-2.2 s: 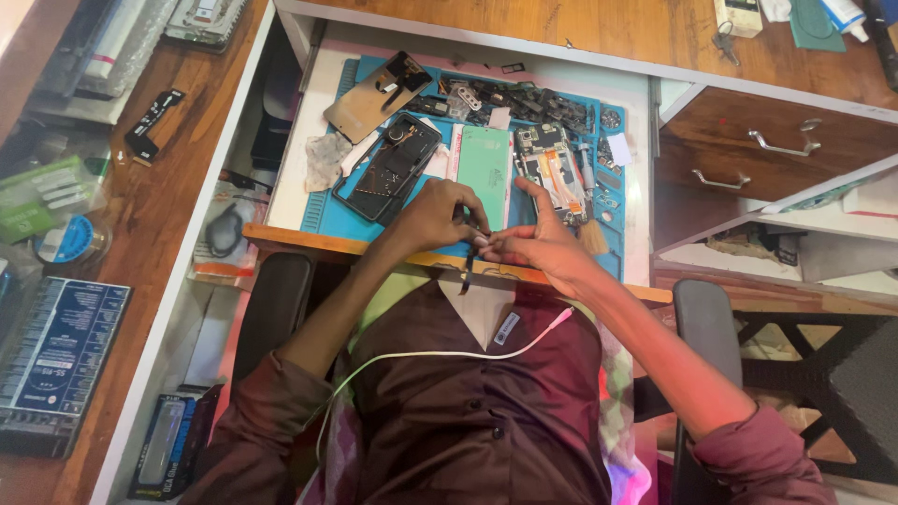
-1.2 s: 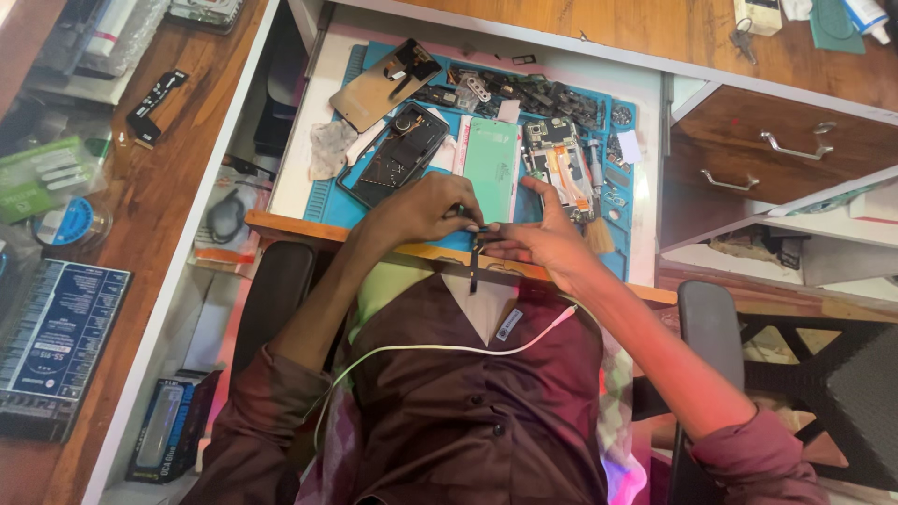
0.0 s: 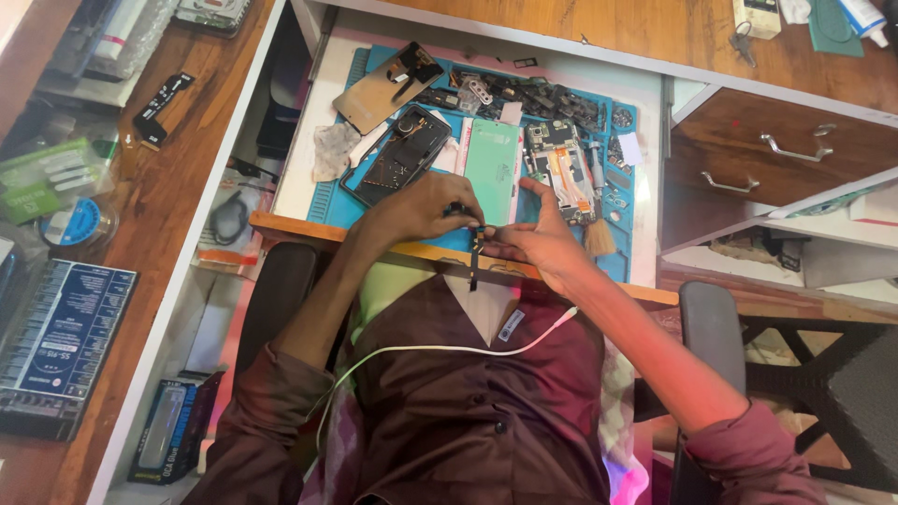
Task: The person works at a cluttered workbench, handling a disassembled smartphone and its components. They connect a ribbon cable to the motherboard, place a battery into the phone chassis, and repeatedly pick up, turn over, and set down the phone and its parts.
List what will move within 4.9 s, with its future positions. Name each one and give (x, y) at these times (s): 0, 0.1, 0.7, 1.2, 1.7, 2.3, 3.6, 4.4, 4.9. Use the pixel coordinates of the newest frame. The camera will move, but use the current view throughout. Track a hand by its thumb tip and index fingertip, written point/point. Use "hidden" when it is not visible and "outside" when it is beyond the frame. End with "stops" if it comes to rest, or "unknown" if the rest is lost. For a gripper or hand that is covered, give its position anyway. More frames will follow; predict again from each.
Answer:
green-filmed phone screen with ribbon cable and white sleeve: (491, 170) (492, 171) (490, 174) (488, 172) (484, 172) (481, 206) (479, 240) stops
left hand: (472, 228)/(480, 219) (471, 228)/(478, 218) (464, 220)/(462, 212) (492, 235)/(470, 182) (469, 218)/(445, 202) (467, 260)/(450, 247) (480, 331)/(469, 276) (465, 309)/(458, 300) (465, 311)/(459, 297)
right hand: (498, 235)/(523, 183) (499, 237)/(524, 184) (504, 215)/(511, 202) (520, 209)/(522, 199) (509, 206)/(513, 211) (504, 242)/(517, 242) (501, 311)/(485, 311) (484, 317)/(473, 313) (484, 312)/(471, 310)

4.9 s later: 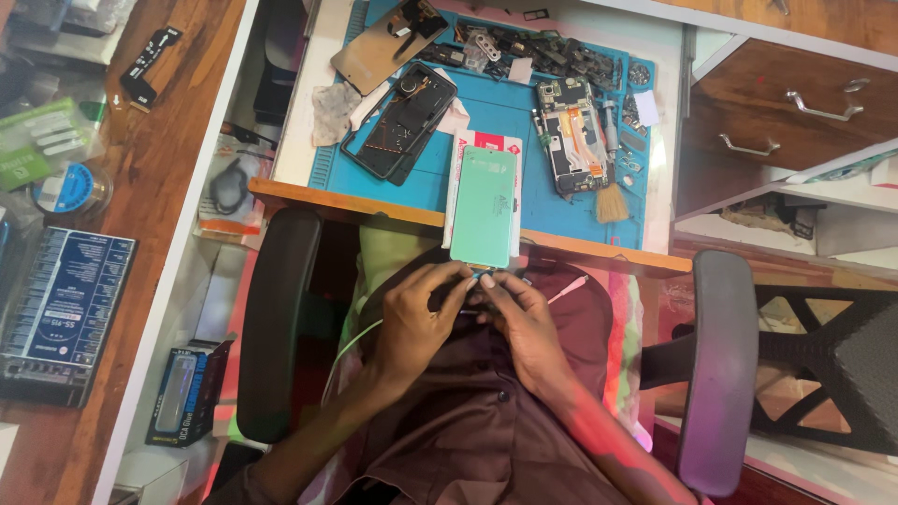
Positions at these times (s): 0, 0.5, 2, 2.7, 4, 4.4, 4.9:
left hand: (469, 282)/(463, 267) (469, 281)/(466, 265) (468, 278)/(460, 265) (468, 286)/(463, 274) (471, 301)/(470, 278) (471, 289)/(467, 274) (472, 291)/(478, 281)
right hand: (489, 283)/(475, 281) (487, 283)/(469, 279) (521, 271)/(483, 278) (515, 274)/(487, 276) (487, 290)/(477, 296) stops

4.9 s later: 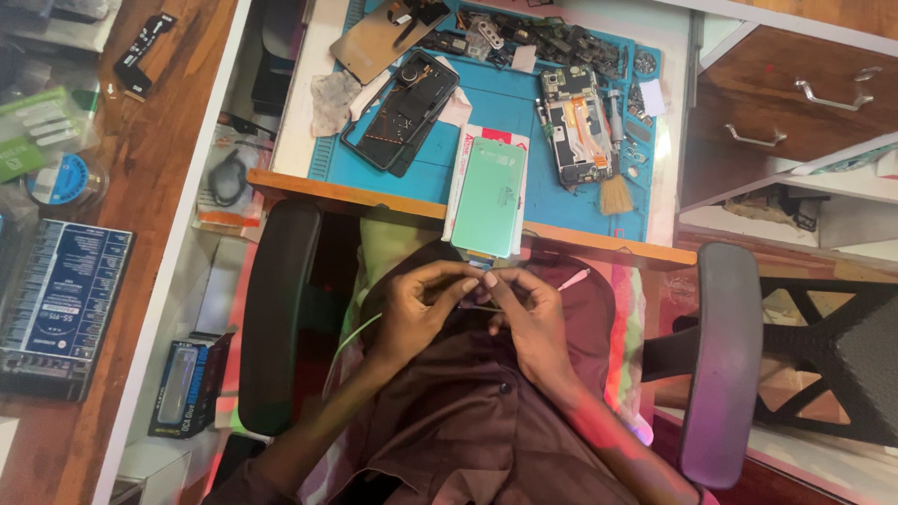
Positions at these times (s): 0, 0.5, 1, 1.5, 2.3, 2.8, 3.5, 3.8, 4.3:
green-filmed phone screen with ribbon cable and white sleeve: (488, 198) (487, 200) (489, 201) (491, 201) (491, 200) (493, 195) (493, 197) (495, 191) (621, 114)
left hand: (471, 283)/(477, 273) (469, 285)/(470, 263) (471, 286)/(473, 249) (467, 283)/(469, 246) (472, 285)/(472, 247) (470, 259)/(460, 214) (476, 225)/(449, 176) (478, 232)/(463, 183) (518, 236)/(471, 139)
right hand: (492, 279)/(480, 281) (500, 277)/(497, 279) (507, 277)/(504, 281) (513, 276)/(509, 279) (695, 177)/(693, 178) (773, 63)/(781, 76) (698, 104)/(708, 116) (584, 201)/(586, 202) (621, 186)/(617, 133)

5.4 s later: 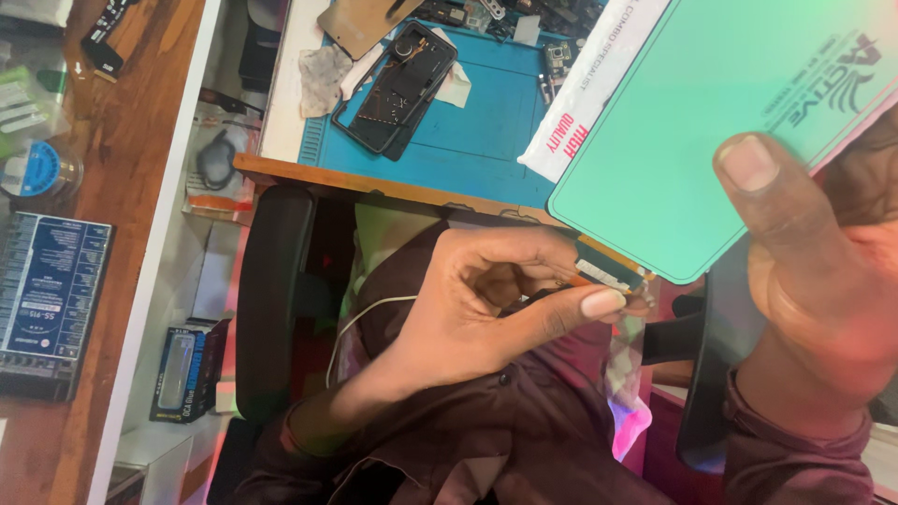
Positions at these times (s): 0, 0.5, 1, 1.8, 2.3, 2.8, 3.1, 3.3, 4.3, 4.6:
green-filmed phone screen with ribbon cable and white sleeve: (730, 112) (725, 111) (612, 82) (584, 107) (513, 107) (513, 101) (514, 97) (507, 97) stops
left hand: (596, 306)/(598, 301) (584, 310)/(599, 301) (567, 271)/(565, 233) (555, 221)/(548, 206) (504, 155)/(496, 139) (497, 154)/(493, 139) (488, 138)/(486, 127) (490, 142)/(505, 115) (485, 144)/(497, 120) (484, 144)/(497, 122)
right hand: (737, 163)/(752, 101) (741, 165)/(758, 89) (637, 126)/(617, 81) (609, 144)/(589, 86) (514, 125)/(515, 100) (522, 149)/(525, 124) (515, 168)/(510, 156) (516, 173)/(502, 163) (528, 157)/(512, 139) (504, 156)/(525, 147)

